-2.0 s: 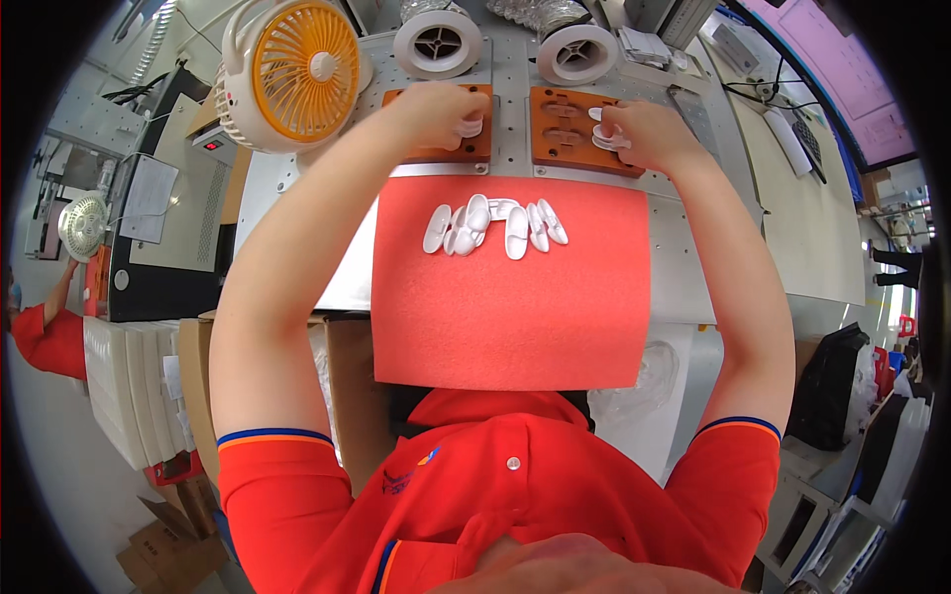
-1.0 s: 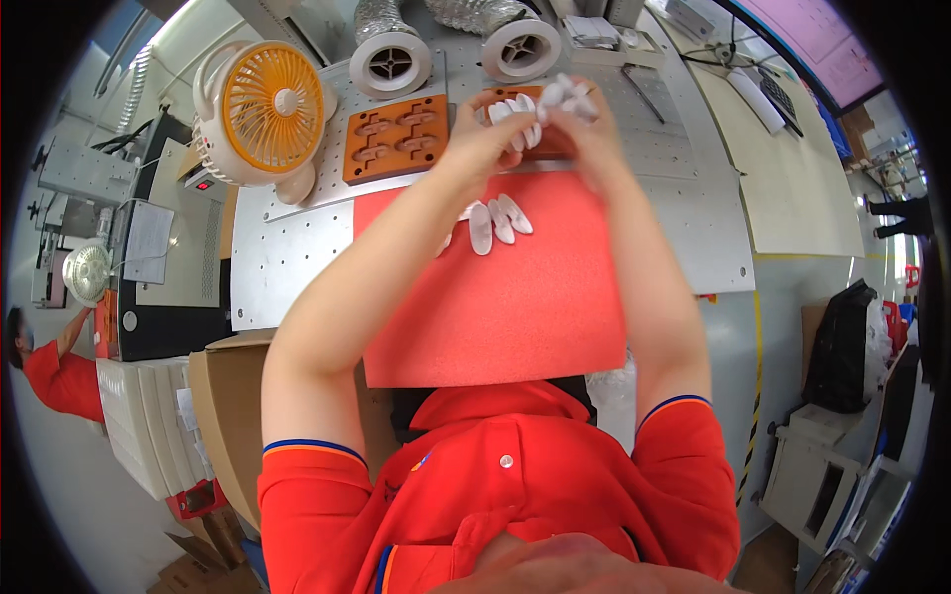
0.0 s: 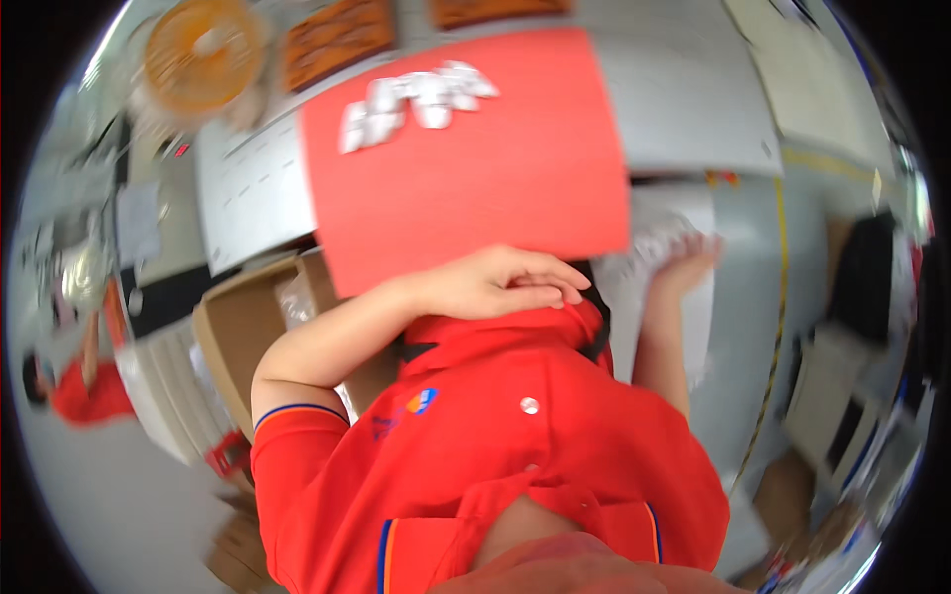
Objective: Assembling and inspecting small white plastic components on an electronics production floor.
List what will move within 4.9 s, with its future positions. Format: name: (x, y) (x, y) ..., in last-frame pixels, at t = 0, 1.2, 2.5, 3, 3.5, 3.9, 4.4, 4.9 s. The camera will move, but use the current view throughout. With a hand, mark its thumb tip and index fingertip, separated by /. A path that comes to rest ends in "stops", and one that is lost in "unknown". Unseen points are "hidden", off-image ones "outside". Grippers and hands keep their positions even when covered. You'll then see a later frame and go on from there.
white oval plastic shell: hidden (337, 22) (317, 29) stops
white oval plastic shell: hidden hidden (417, 104) (416, 108) (439, 141) (437, 144) (404, 271) (420, 157)
white oval plastic shell: hidden (454, 135) (454, 135) (500, 83) (479, 82) stops
left hand: (558, 292)/(585, 283) (324, 45)/(335, 27) (446, 11)/outside (417, 129)/(400, 115) (438, 162)/(420, 129) (435, 161)/(421, 134) (416, 265)/(388, 220) (418, 177)/(405, 143)
right hand: (711, 245)/(714, 239) (372, 16)/(363, 10) (525, 10)/outside (493, 84)/(493, 56) (449, 124)/(434, 107) (444, 130)/(432, 115) (424, 219)/(397, 202) (429, 145)/(418, 126)

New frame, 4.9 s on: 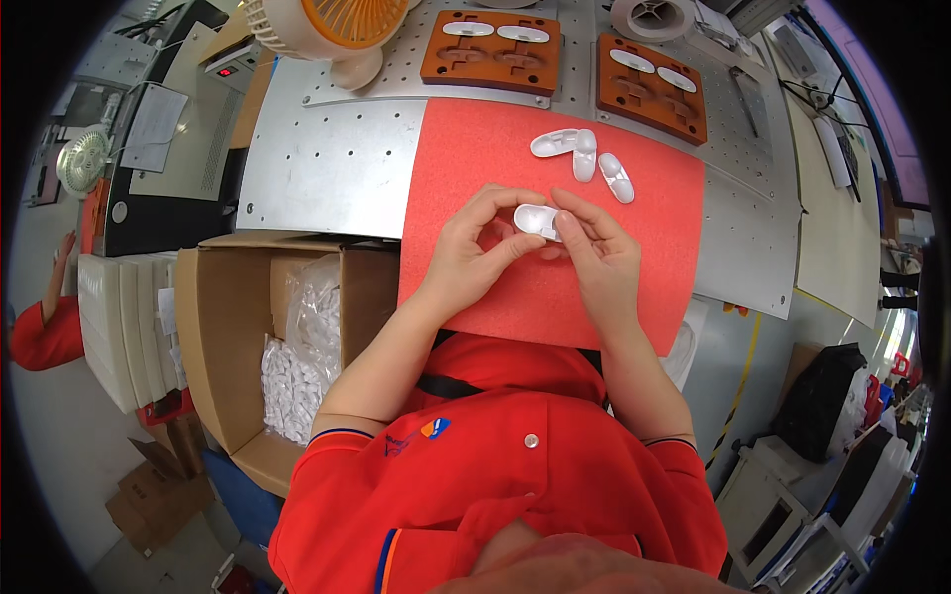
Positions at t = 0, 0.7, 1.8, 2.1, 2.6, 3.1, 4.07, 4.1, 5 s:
white oval plastic shell: (541, 221) (536, 203) (523, 215) (524, 220) (524, 219) (522, 215) (529, 225) (530, 225) (543, 222)
left hand: (535, 241)/(534, 203) (526, 233)/(521, 189) (505, 211)/(511, 195) (505, 215)/(513, 202) (506, 213)/(512, 200) (499, 207)/(505, 193) (503, 213)/(510, 202) (502, 213)/(509, 203) (506, 221)/(513, 184)
right hand: (560, 218)/(549, 192) (535, 192)/(511, 175) (534, 211)/(514, 192) (533, 215)/(517, 203) (538, 219)/(521, 203) (541, 213)/(512, 196) (541, 219)/(516, 196) (544, 219)/(516, 193) (547, 252)/(552, 202)

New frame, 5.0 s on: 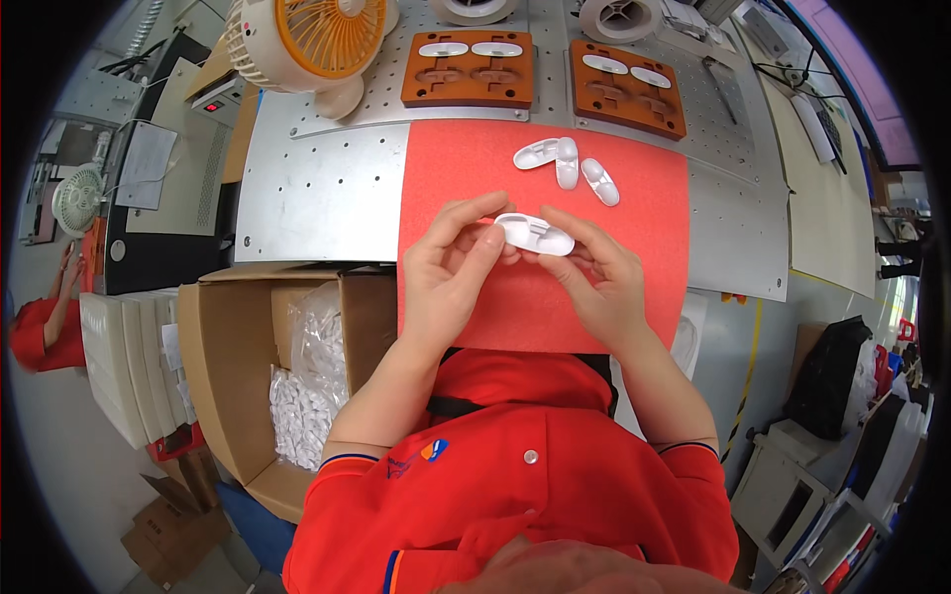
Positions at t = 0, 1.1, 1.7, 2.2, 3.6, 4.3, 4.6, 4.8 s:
white oval plastic shell: (533, 233) (518, 239) (517, 237) (503, 226) (512, 235) (512, 232) (515, 232) (521, 236)
left hand: (497, 235)/(501, 199) (501, 244)/(513, 233) (502, 245)/(515, 236) (490, 231)/(494, 213) (502, 243)/(510, 226) (501, 237)/(504, 217) (502, 239)/(505, 219) (507, 247)/(513, 223)
right hand: (539, 262)/(540, 213) (527, 237)/(513, 224) (529, 236)/(516, 226) (552, 240)/(546, 213) (544, 246)/(541, 239) (552, 238)/(562, 217) (548, 233)/(529, 209) (543, 232)/(520, 211)

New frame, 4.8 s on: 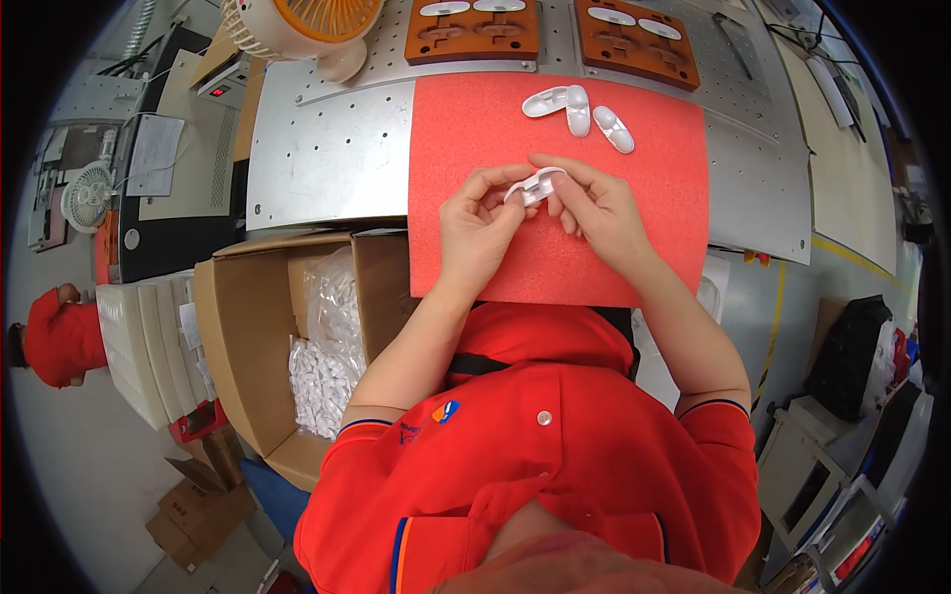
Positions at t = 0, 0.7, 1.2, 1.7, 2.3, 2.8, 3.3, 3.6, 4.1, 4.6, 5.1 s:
white oval plastic shell: (533, 186) (542, 185) (540, 205) (486, 100) (444, 30) stops
white oval plastic shell: (614, 129) (614, 129) (614, 129) (613, 125) (611, 38) stops
white oval plastic shell: (578, 110) (578, 110) (578, 110) (578, 110) (578, 110) (602, 104) (664, 52) stops
white oval plastic shell: (545, 102) (545, 102) (545, 102) (545, 102) (545, 102) (556, 112) (504, 28) stops
left hand: (519, 194)/(524, 171) (514, 211)/(528, 168) (507, 205)/(529, 190) (496, 126)/(485, 110) (436, 63)/(457, 36) (538, 125)/(545, 118) (497, 55)/(508, 32) (491, 129)/(509, 103) (323, 325)/(340, 327) (411, 297)/(384, 259) (405, 291)/(397, 268)
right hand: (554, 178)/(530, 158) (558, 174)/(539, 154) (555, 202)/(522, 181) (606, 134)/(609, 109) (634, 63)/(613, 42) (597, 121)/(600, 104) (677, 73)/(662, 53) (593, 138)/(570, 120) (602, 135)/(578, 129) (618, 135)/(595, 129) (618, 134)/(594, 130)

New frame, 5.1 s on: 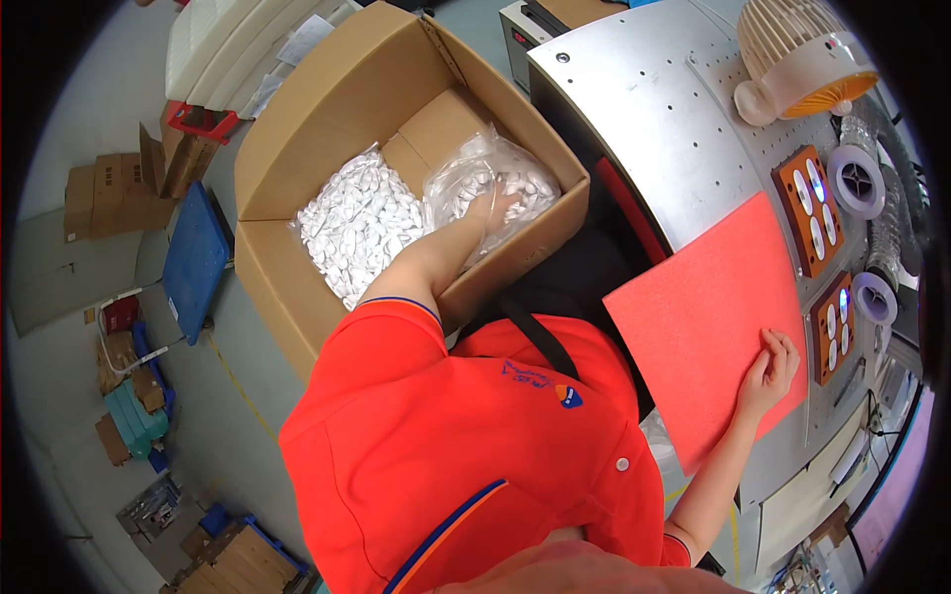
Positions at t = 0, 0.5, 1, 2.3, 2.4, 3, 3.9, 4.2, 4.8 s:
handful of white plastic shells: hidden hidden hidden (411, 158) (432, 140) (750, 303) (736, 292) stops
left hand: (503, 219)/(518, 198) (482, 217)/(485, 183) (494, 216)/(505, 203) (409, 139)/(405, 133) (430, 120)/(429, 109) (749, 348)/(774, 342) (757, 318)/(799, 282) (758, 311)/(786, 286) (755, 311)/(779, 295)
right hand: (770, 350)/(767, 333) (769, 355)/(767, 338) (768, 350)/(766, 334) (766, 341)/(764, 327) (764, 345)/(765, 334) (766, 351)/(804, 340) (772, 342)/(794, 330) (776, 342)/(787, 329) (776, 343)/(784, 330)

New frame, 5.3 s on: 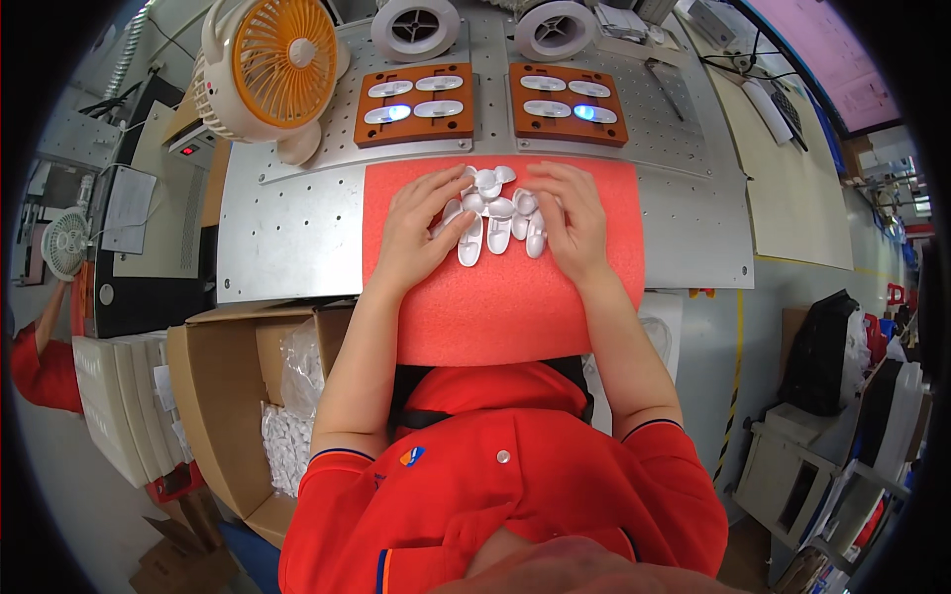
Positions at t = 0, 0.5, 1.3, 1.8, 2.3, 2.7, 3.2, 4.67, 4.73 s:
right hand: (537, 195)/(528, 186) (757, 572)/(716, 581) outside (403, 536)/(396, 551) (528, 123)/(526, 114) (525, 79)/(525, 77) (540, 119)/(532, 105) (684, 182)/(669, 165) (703, 233)/(692, 216)

